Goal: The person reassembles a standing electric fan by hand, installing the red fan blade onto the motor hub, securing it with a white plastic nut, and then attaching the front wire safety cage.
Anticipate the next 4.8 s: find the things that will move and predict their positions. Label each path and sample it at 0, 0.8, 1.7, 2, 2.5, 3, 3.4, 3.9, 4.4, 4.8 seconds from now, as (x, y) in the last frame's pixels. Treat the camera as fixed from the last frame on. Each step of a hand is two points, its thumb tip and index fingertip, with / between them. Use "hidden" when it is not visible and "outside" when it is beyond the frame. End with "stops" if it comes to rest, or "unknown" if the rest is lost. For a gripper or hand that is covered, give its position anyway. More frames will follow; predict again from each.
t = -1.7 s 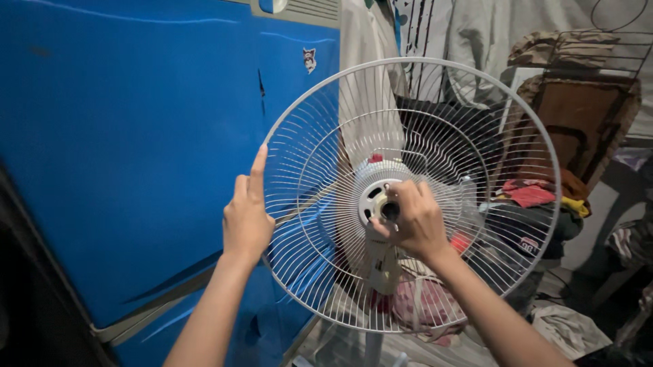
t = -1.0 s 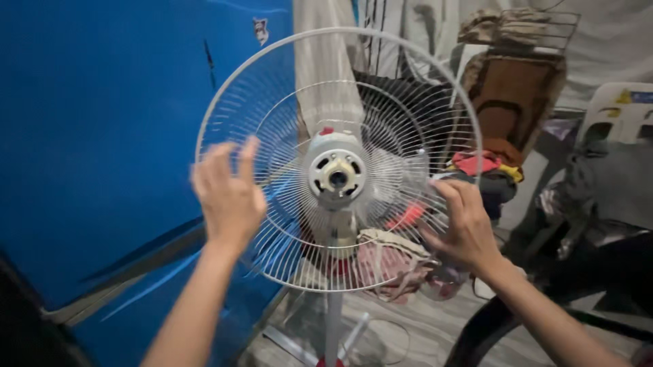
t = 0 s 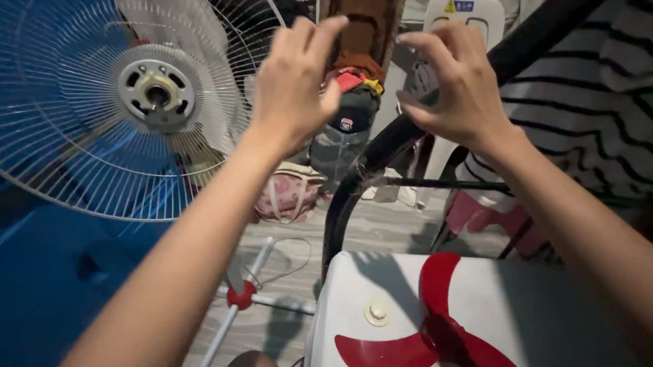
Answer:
red three-blade fan propeller: (444, 334) (444, 334) (447, 349) (460, 335) (332, 218) (185, 145) (178, 117) (204, 159) (199, 159) (195, 152)
left hand: (331, 84)/(340, 25) (387, 282)/(376, 291) outside/(415, 314) outside/(420, 333) (326, 242)/(314, 224) (162, 155)/(169, 138) (151, 126)/(158, 102) (186, 165)/(188, 146) (179, 158)/(191, 153) (173, 151)/(183, 140)
right hand: (406, 97)/(409, 48) (462, 274)/(436, 270) outside/(456, 322) outside/(470, 320) (360, 244)/(346, 186) (224, 185)/(218, 125) (226, 137)/(221, 132) (220, 169)/(209, 168) (227, 167)/(220, 167) (228, 160)/(227, 154)

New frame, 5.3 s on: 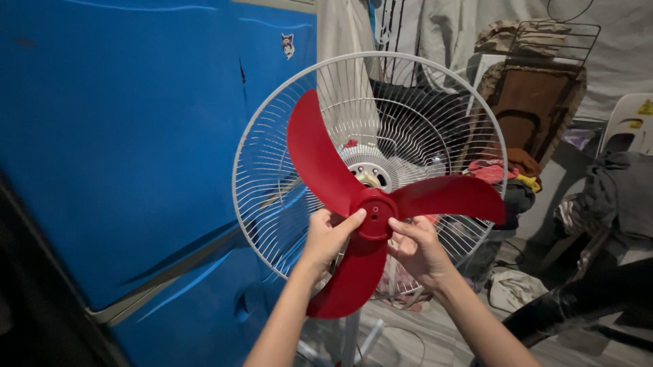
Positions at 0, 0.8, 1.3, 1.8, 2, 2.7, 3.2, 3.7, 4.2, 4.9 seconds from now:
red three-blade fan propeller: (373, 214) (382, 224) (386, 227) (383, 218) (387, 218) (379, 198) (373, 192) (369, 195) (372, 201) (382, 218)
left hand: (362, 213)/(363, 211) (360, 213)/(360, 205) (360, 212)/(360, 205) (361, 207)/(354, 201) (369, 215)/(365, 200) (363, 215)/(361, 199) (359, 210)/(354, 200) (356, 204)/(355, 192) (359, 202)/(350, 196) (412, 250)/(389, 221)
right hand: (394, 222)/(393, 211) (394, 221)/(392, 205) (395, 218)/(393, 203) (388, 219)/(387, 206) (382, 218)/(383, 202) (388, 218)/(383, 196) (382, 215)/(377, 205) (373, 219)/(368, 208) (380, 220)/(377, 214) (458, 274)/(446, 252)

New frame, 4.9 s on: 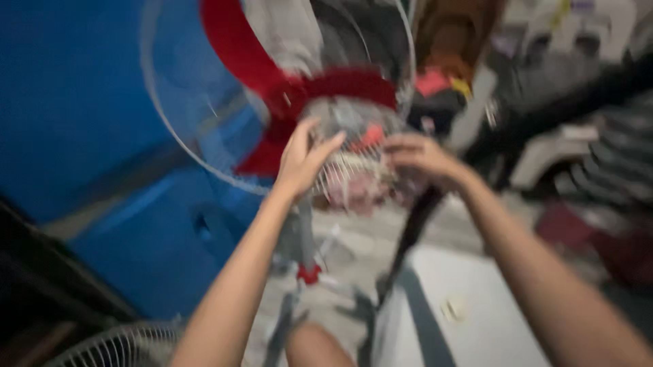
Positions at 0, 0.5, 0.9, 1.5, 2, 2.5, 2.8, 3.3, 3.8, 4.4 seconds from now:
white plastic blade nut: (453, 310) (453, 310) (453, 310) (454, 302) (336, 134) (300, 110) (297, 98) (300, 76) (307, 70) (295, 106)
left hand: (340, 140)/(321, 120) (436, 267)/(422, 239) (429, 354)/(431, 309) (435, 293)/(439, 278) (321, 146)/(328, 137) (285, 137)/(294, 108) (278, 128)/(278, 93) (285, 139)/(280, 86) (285, 140)/(291, 75) (293, 123)/(284, 101)
right hand: (390, 162)/(382, 146) (448, 286)/(445, 255) outside/(456, 315) (449, 308)/(458, 289) (343, 157)/(351, 126) (314, 132)/(319, 105) (308, 123)/(315, 93) (313, 107)/(323, 81) (315, 100)/(328, 74) (302, 129)/(314, 107)

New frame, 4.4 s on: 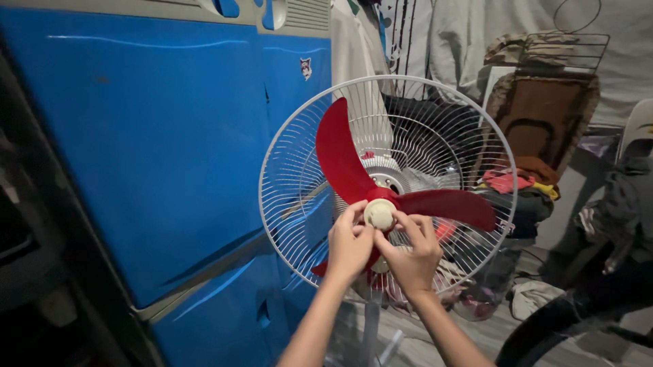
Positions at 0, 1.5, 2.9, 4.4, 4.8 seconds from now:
left hand: (371, 223)/(364, 202) (367, 225)/(361, 203) (367, 225)/(371, 193) (369, 210)/(372, 199) (366, 210)/(371, 198)
right hand: (380, 231)/(394, 213) (373, 227)/(370, 214) (381, 232)/(389, 210) (377, 229)/(401, 220) (377, 237)/(403, 213)

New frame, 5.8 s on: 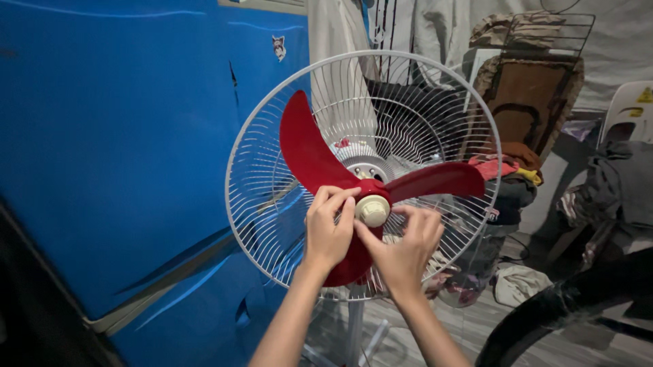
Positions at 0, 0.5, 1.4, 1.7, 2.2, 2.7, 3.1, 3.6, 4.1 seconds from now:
left hand: (349, 199)/(355, 188) (358, 204)/(349, 180) (338, 219)/(348, 172) (349, 216)/(353, 175) (352, 213)/(355, 180) (347, 207)/(351, 179) stops
right hand: (362, 224)/(396, 208) (361, 228)/(383, 213) (375, 226)/(390, 197) (364, 221)/(391, 212) (364, 219)/(386, 205) (357, 229)/(372, 205) (378, 246)/(373, 238) (378, 242)/(381, 230) (383, 238)/(370, 224)

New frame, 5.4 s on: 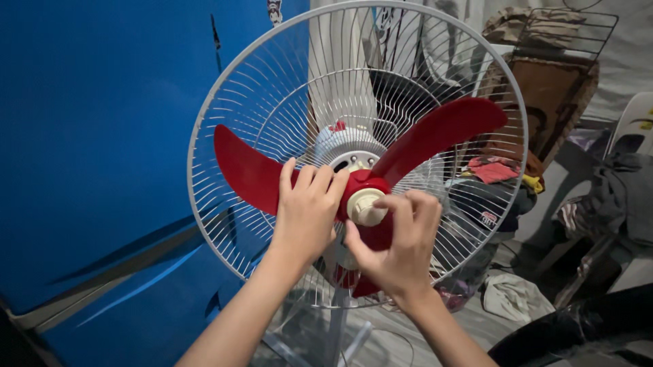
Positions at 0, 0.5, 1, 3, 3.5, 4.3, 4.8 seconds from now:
left hand: (329, 217)/(343, 168) (331, 218)/(345, 169) (331, 220)/(345, 170) outside outside outside outside
right hand: (356, 223)/(383, 203) (355, 220)/(368, 210) (356, 220)/(374, 209) (344, 270)/(358, 265) outside outside outside

